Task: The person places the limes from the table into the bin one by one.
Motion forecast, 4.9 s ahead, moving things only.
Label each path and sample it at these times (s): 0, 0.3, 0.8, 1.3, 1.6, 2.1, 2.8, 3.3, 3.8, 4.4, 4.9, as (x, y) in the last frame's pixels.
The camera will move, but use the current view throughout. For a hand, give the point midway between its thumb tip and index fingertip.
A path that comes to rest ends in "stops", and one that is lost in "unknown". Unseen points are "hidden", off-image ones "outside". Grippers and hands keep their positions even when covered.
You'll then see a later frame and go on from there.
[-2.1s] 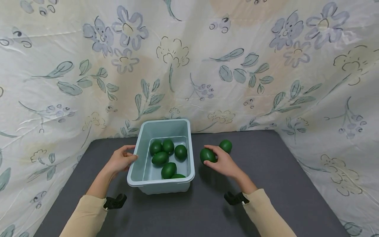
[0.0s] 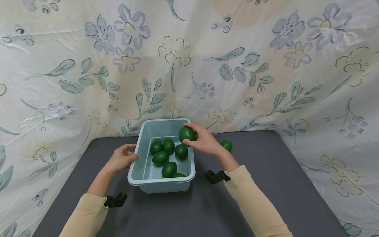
green lime: (187, 135) (182, 135) (177, 135) (173, 137) (178, 162) stops
right hand: (184, 133) (179, 133) (173, 134) (170, 135) (172, 134) (183, 131) (206, 130) (217, 133) (223, 137) (226, 142) (225, 143)

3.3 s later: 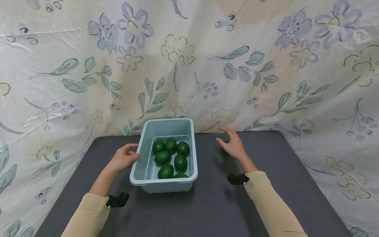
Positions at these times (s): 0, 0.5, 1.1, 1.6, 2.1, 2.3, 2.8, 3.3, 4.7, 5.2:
green lime: (229, 148) (229, 148) (228, 147) (227, 147) (229, 146) (230, 144) (230, 140) (227, 134) (201, 131) (188, 133)
right hand: (220, 133) (226, 137) (229, 143) (228, 144) (229, 143) (230, 141) (229, 137) (225, 131) (199, 130) (186, 132)

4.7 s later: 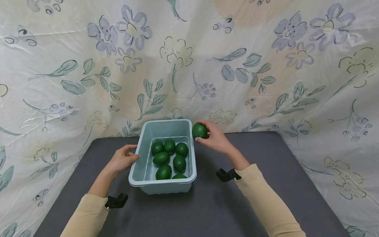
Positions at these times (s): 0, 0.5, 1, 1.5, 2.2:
green lime: (200, 132) (187, 133) (179, 140) (174, 146) (170, 167)
right hand: (198, 131) (184, 133) (176, 141) (171, 146) (172, 145)

